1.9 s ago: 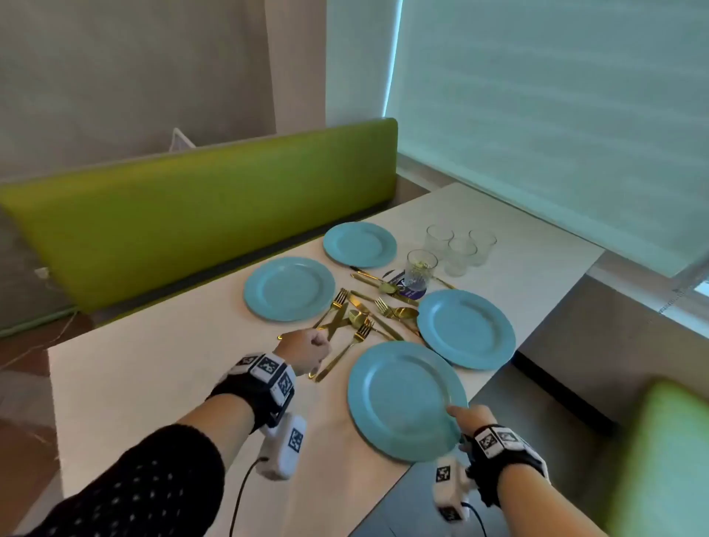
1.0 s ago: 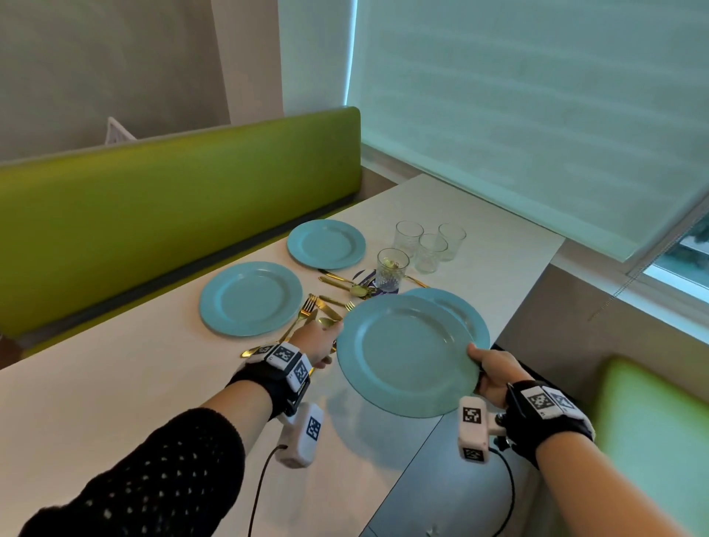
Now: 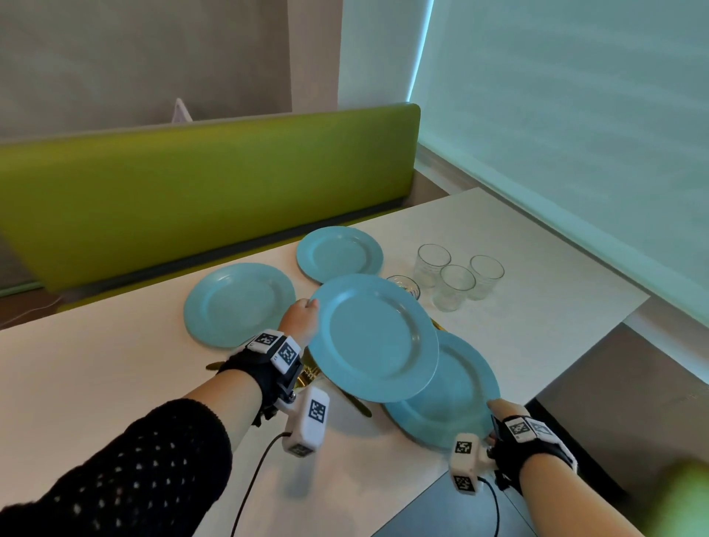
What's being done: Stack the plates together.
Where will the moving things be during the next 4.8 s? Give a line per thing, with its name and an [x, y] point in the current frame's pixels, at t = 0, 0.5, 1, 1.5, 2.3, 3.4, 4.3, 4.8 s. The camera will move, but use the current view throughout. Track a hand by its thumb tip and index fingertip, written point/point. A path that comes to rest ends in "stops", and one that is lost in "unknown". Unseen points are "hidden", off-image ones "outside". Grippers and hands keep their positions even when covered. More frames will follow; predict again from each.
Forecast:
light blue plate: [372, 337] [374, 350] [356, 358] [317, 333] [304, 290] [275, 271] [252, 271] [242, 271]
light blue plate: [448, 392] [460, 401] [421, 384] [312, 338] hidden hidden hidden hidden
light blue plate: [239, 304] [239, 304] [239, 304] [239, 304] [234, 310] [216, 287] hidden hidden
left hand: [313, 299]/[317, 310] [307, 305]/[317, 314] [280, 308]/[294, 319] [243, 297]/[247, 300] [196, 326]/[192, 336] [178, 282]/[188, 279] [181, 258]/[207, 267] [169, 265]/[186, 270]
right hand: [490, 404]/[493, 411] [505, 407]/[497, 413] [459, 367]/[456, 384] [392, 318]/[383, 332] [346, 255]/[345, 272] [326, 238]/[322, 249] [321, 239]/[313, 253] [348, 279]/[352, 267]

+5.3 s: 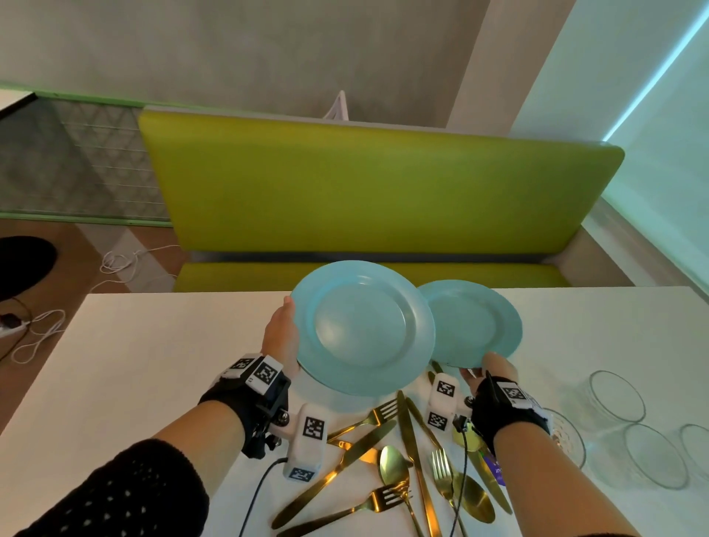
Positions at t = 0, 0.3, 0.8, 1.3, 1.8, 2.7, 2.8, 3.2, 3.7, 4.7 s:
light blue plate: [362, 327] [370, 331] [339, 370] [277, 396] [220, 415] [198, 390] [190, 383] [178, 366] [170, 356] [160, 348]
light blue plate: [470, 323] [453, 332] [334, 395] hidden hidden hidden hidden hidden hidden hidden
left hand: [290, 296]/[307, 305] [289, 301]/[314, 311] [220, 346]/[243, 355] [137, 384]/[158, 385] [88, 406]/[96, 414] [39, 361]/[69, 394] [28, 355]/[66, 389] [15, 332]/[62, 364] [24, 320]/[74, 343] [235, 343]/[242, 330]
right hand: [487, 356]/[484, 349] [472, 351]/[464, 357] [406, 397]/[399, 396] [327, 420]/[332, 424] [246, 416]/[246, 433] [224, 365]/[216, 397] [220, 357]/[203, 389] [212, 335]/[207, 366] [183, 322]/[177, 350] [364, 400]/[365, 416]

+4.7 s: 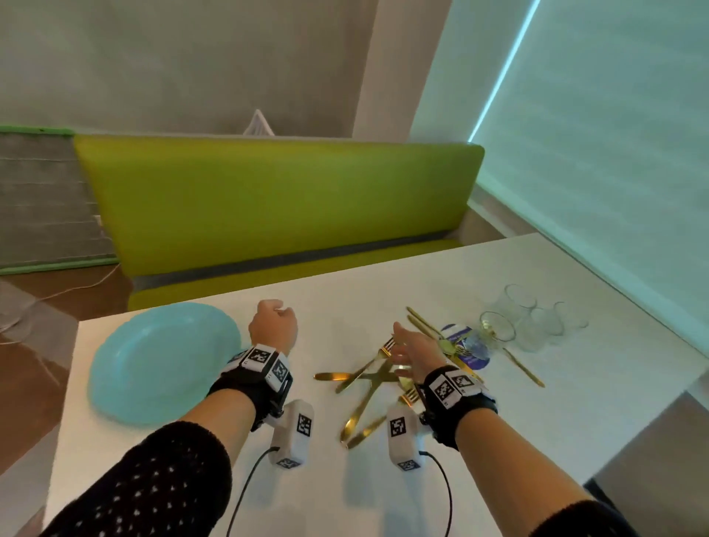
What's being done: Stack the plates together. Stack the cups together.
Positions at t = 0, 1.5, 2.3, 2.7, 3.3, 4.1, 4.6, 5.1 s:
clear textured glass: [490, 334] [468, 327] [455, 317] [441, 311] [409, 326] [176, 457] [151, 460] [154, 447]
clear textured glass: [538, 329] [538, 329] [538, 329] [538, 328] [526, 328] [270, 430] [217, 440] [209, 432]
left hand: [284, 312]/[279, 305] [499, 344]/[471, 304] [492, 333]/[461, 305] [479, 325]/[446, 298] [448, 341]/[411, 316] [206, 503]/[150, 462] [177, 508]/[126, 460] [167, 485]/[130, 454]
right hand: [392, 323]/[390, 338] [473, 334]/[484, 318] [540, 356]/[553, 351] [515, 335]/[544, 336] [502, 337]/[528, 331] [252, 470]/[281, 419] [203, 486]/[233, 427] [194, 473]/[225, 413]

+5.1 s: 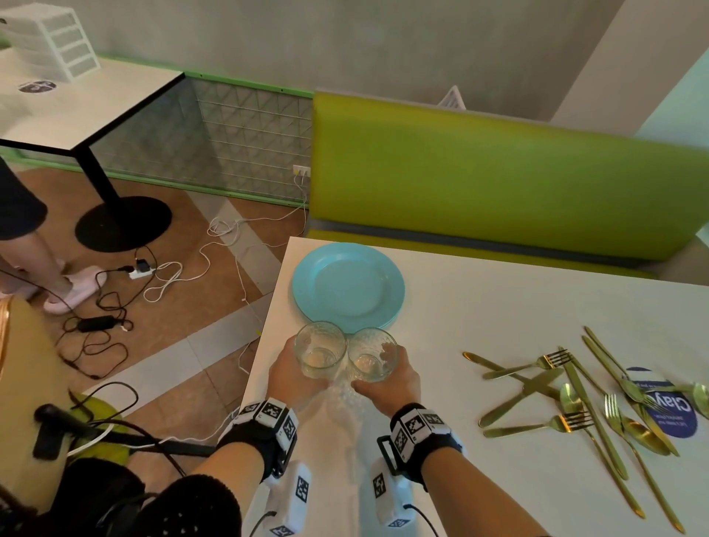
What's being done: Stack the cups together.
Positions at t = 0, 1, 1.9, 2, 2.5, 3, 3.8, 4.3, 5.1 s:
clear textured glass: outside outside outside outside outside outside [655, 348] [438, 366] [316, 405]
clear textured glass: outside outside outside outside outside outside outside [533, 388] [388, 410]
left hand: [332, 380]/[311, 345] [360, 378]/[293, 309] [708, 353]/[689, 319] outside/[700, 335] outside outside [690, 379]/[644, 329] [457, 404]/[423, 348] [329, 443]/[302, 383]
right hand: [353, 382]/[383, 347] [390, 384]/[423, 335] outside outside outside outside outside [503, 411]/[535, 385] [371, 447]/[395, 399]

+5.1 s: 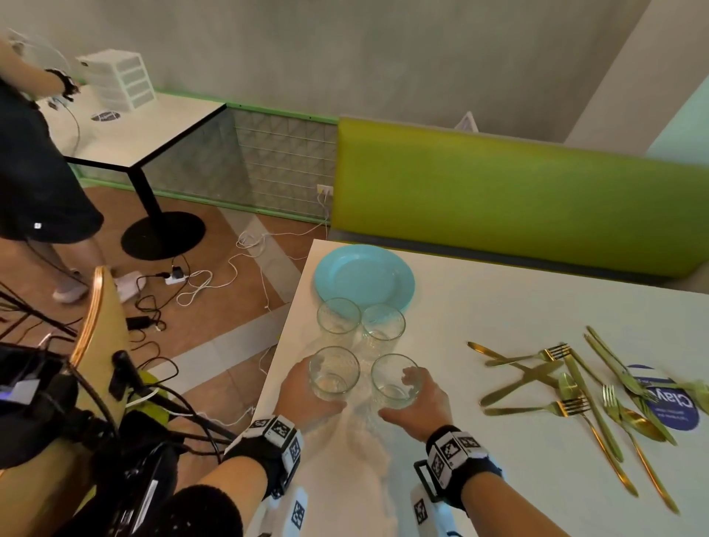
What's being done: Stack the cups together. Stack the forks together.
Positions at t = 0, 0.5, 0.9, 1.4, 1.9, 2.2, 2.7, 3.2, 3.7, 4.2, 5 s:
clear textured glass: [332, 374] [329, 369] [330, 364] [329, 361] [331, 359] [330, 353] stops
clear textured glass: [394, 380] [383, 378] [380, 373] [379, 369] [379, 371] [375, 360] stops
gold fork: [528, 357] [528, 357] [528, 357] [528, 357] [528, 357] [528, 357] [528, 357] [528, 357] [528, 357] [536, 350] [523, 336]
left hand: [343, 405]/[321, 356] [340, 395]/[318, 351] [340, 393]/[314, 347] [342, 390]/[312, 347] [346, 389]/[296, 337] [368, 352]/[304, 296] [449, 288]/[445, 268] [521, 332]/[519, 329] [522, 351]/[521, 352] [523, 349]/[525, 358] [527, 341]/[522, 350]
right hand: [379, 412]/[402, 375] [367, 409]/[391, 370] [365, 404]/[390, 363] [366, 401]/[390, 359] [377, 406]/[396, 363] [391, 400]/[410, 346] [502, 363]/[519, 331] [580, 378]/[581, 370] [610, 387]/[609, 380] [592, 408]/[590, 402] [540, 412]/[545, 427]

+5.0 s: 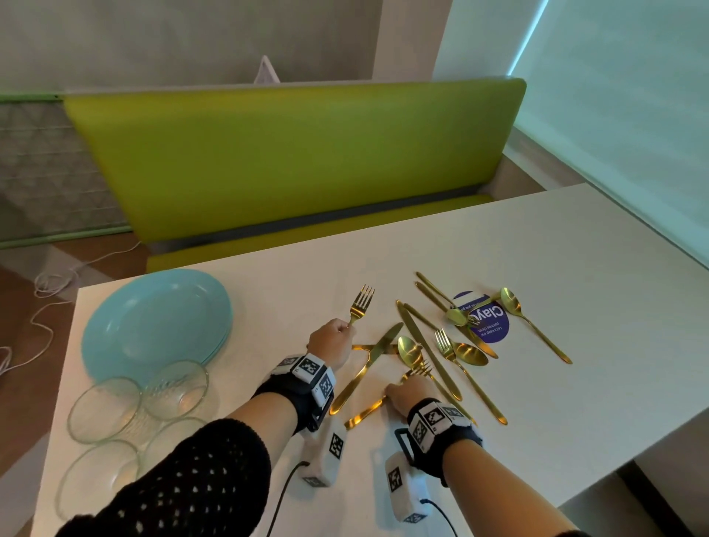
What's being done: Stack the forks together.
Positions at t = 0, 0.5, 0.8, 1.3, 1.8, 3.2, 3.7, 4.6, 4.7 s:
gold fork: [350, 322] [363, 326] [378, 327] [390, 328] [389, 325] [385, 317] [383, 309] [353, 292] [353, 290]
gold fork: [384, 399] [393, 347] [384, 342] [388, 341] [391, 327] [386, 318] [384, 310] [354, 290] [354, 289]
gold fork: [468, 374] [468, 374] [468, 374] [463, 367] [458, 360] [389, 325] [384, 318] [355, 289] [354, 288]
left hand: [354, 327]/[355, 336] [367, 330]/[370, 336] [374, 343]/[387, 342] [383, 345]/[398, 343] [384, 331]/[395, 336] [385, 320]/[395, 323] [380, 316]/[393, 315] [346, 299]/[358, 302] [346, 297]/[358, 300]
right hand: [389, 386]/[396, 399] [389, 339]/[398, 353] [380, 335]/[389, 348] [384, 332]/[391, 344] [461, 360]/[462, 369] [388, 323]/[389, 328] [382, 313]/[386, 320] [448, 295]/[448, 302] [448, 300]/[450, 306]

